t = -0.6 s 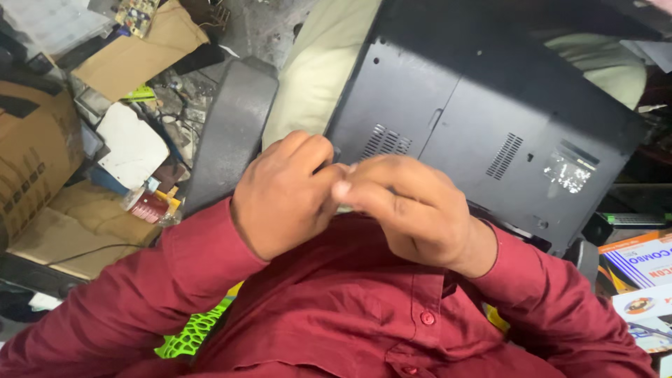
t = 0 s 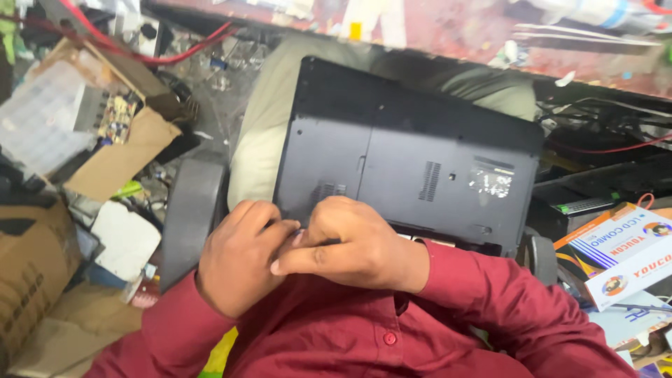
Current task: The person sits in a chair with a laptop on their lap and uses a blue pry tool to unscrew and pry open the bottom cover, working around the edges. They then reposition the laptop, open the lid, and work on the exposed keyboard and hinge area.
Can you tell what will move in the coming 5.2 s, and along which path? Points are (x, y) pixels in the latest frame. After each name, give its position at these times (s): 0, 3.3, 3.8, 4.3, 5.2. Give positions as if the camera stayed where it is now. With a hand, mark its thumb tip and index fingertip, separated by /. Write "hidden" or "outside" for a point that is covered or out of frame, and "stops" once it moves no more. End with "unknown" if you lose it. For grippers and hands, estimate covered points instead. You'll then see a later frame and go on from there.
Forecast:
left hand: (288, 246)/(290, 231) (212, 210)/(198, 212) (214, 202)/(200, 207) (193, 188)/(256, 176) (262, 166)/(368, 184)

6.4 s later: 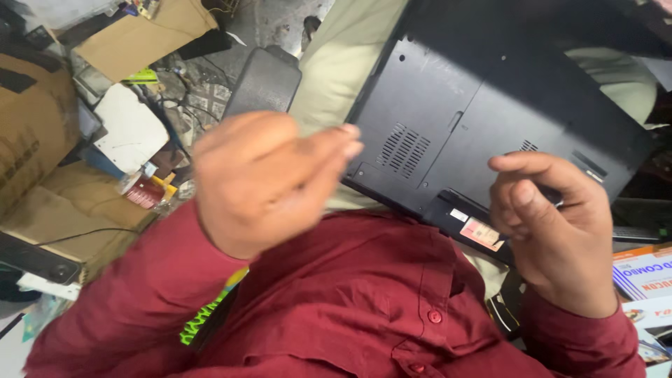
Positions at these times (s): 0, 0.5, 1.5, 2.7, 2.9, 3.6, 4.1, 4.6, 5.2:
blue screwdriver: (548, 195) (500, 181) (480, 196) (350, 174) (328, 171) (334, 183) (352, 192) (359, 193) (414, 168)
left hand: (349, 152)/(350, 140) (321, 177)/(326, 171) (315, 174)/(295, 191) (308, 179)/(295, 189) (307, 178)/(295, 186) (311, 181)/(293, 189) (310, 183)/(292, 192) (299, 184)/(293, 187) (256, 165)/(324, 196)
right hand: (513, 191)/(497, 169) (457, 177)/(459, 152) (499, 203)/(529, 191) (335, 184)/(319, 175) (343, 178)/(329, 157) (324, 190)/(316, 192) (323, 190)/(315, 196) (321, 194)/(312, 200) (417, 169)/(454, 137)

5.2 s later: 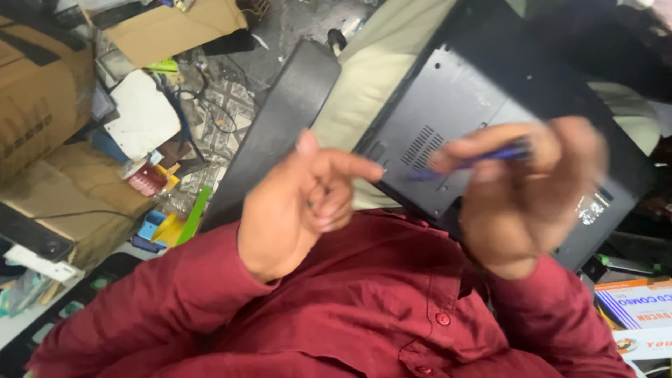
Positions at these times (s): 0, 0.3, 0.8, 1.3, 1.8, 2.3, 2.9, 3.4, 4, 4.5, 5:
blue screwdriver: (472, 161) (453, 236) (456, 203) (459, 174) (449, 160) (437, 145) (421, 185) (414, 188) (403, 182) (399, 174) (390, 179)
tiny black screw: hidden (325, 195) (335, 201) (347, 189) (359, 178) (370, 168) (370, 168) (369, 167) (368, 169) hidden hidden
left hand: (305, 144)/(368, 185) (273, 113)/(395, 139) (281, 126)/(399, 131) (293, 105)/(283, 26) (299, 83)/(265, 8) (296, 83)/(295, 35) (290, 105)/(321, 52) (292, 105)/(323, 50) (298, 102)/(325, 49) (298, 105)/(325, 55) (296, 108)/(326, 66)
right hand: (471, 164)/(526, 129) (413, 208)/(419, 204) (352, 209)/(350, 204) (421, 163)/(426, 159) (371, 171)/(384, 171) (437, 168)/(420, 136) (426, 187)/(449, 197) (420, 186)/(440, 200) (418, 178)/(413, 174) (408, 171)/(409, 163) (400, 178)/(405, 168)

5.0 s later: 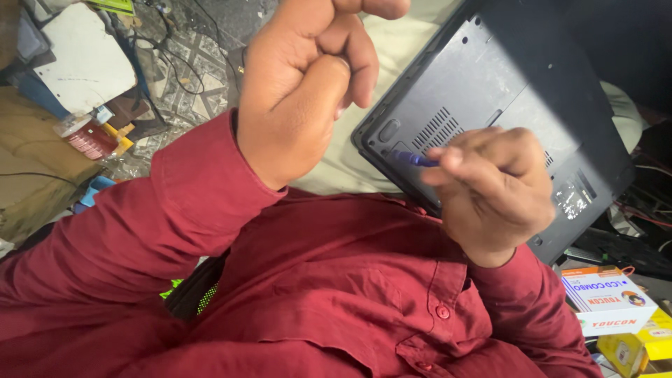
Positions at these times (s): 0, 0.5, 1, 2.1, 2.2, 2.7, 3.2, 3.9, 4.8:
black laptop: (504, 126) (504, 126) (504, 126) (504, 126) (497, 141) (501, 178) (499, 179) (497, 191) (497, 179)
blue screwdriver: (425, 162) (426, 166) (630, 272) (632, 290) (614, 265) hidden hidden hidden (602, 276)
tiny black screw: hidden hidden hidden hidden hidden hidden hidden outside (668, 245)
left hand: (332, 67)/(382, 17) (388, 56)/outside (536, 135)/(533, 118) (585, 184)/(605, 146) (565, 132)/(571, 80) (555, 164)/(544, 99) (551, 186)/(568, 107) (548, 202)/(566, 137) (546, 182)/(564, 111)
right hand: (433, 161)/(450, 151) (439, 169)/(437, 174) outside (626, 257)/(625, 256) (619, 238)/(614, 239) (584, 243)/(578, 244) (562, 275)/(562, 273) outside (602, 281)/(622, 287)

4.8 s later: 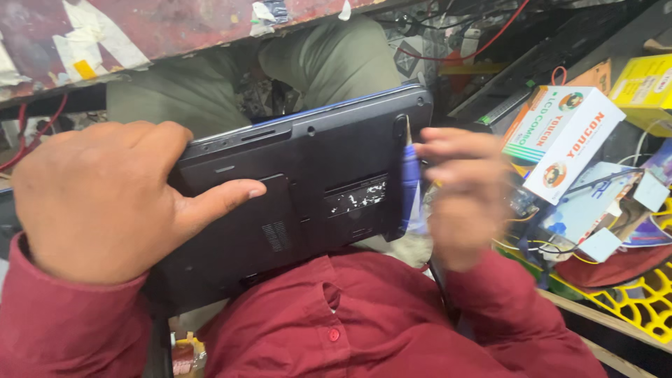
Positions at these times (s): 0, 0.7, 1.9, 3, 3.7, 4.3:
black laptop: (247, 210) (236, 201) (237, 199) (234, 203) (242, 203) (243, 204)
blue screwdriver: (411, 178) (345, 243) (461, 99) (443, 93) (451, 82) (451, 74)
tiny black screw: (420, 102) (420, 102) (396, 73) (393, 74) hidden hidden
left hand: (245, 195)/(144, 182) (237, 175)/(141, 161) (244, 167)/(159, 148) (249, 163)/(162, 151) (255, 160)/(172, 144) (259, 159)/(173, 145)
right hand: (423, 177)/(428, 172) (367, 232)/(348, 219) (425, 92)/(527, 119) (438, 98)/(485, 84) (454, 78)/(489, 52) (450, 75)/(473, 65)

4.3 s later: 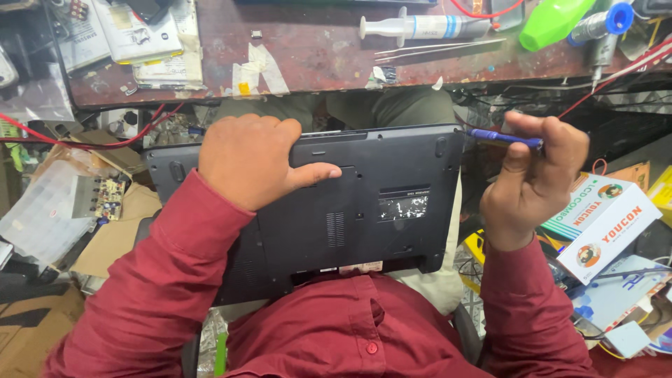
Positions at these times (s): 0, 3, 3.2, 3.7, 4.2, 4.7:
black laptop: (312, 210) (293, 195) (294, 202) (296, 204) (296, 201) (301, 208)
tiny black screw: hidden hidden hidden (304, 45) (381, 121) (371, 131)
left hand: (337, 176)/(276, 153) (314, 142)/(271, 131) (315, 150)/(275, 134) (321, 160)/(274, 135) (319, 192)/(273, 138) (326, 197)/(281, 144)

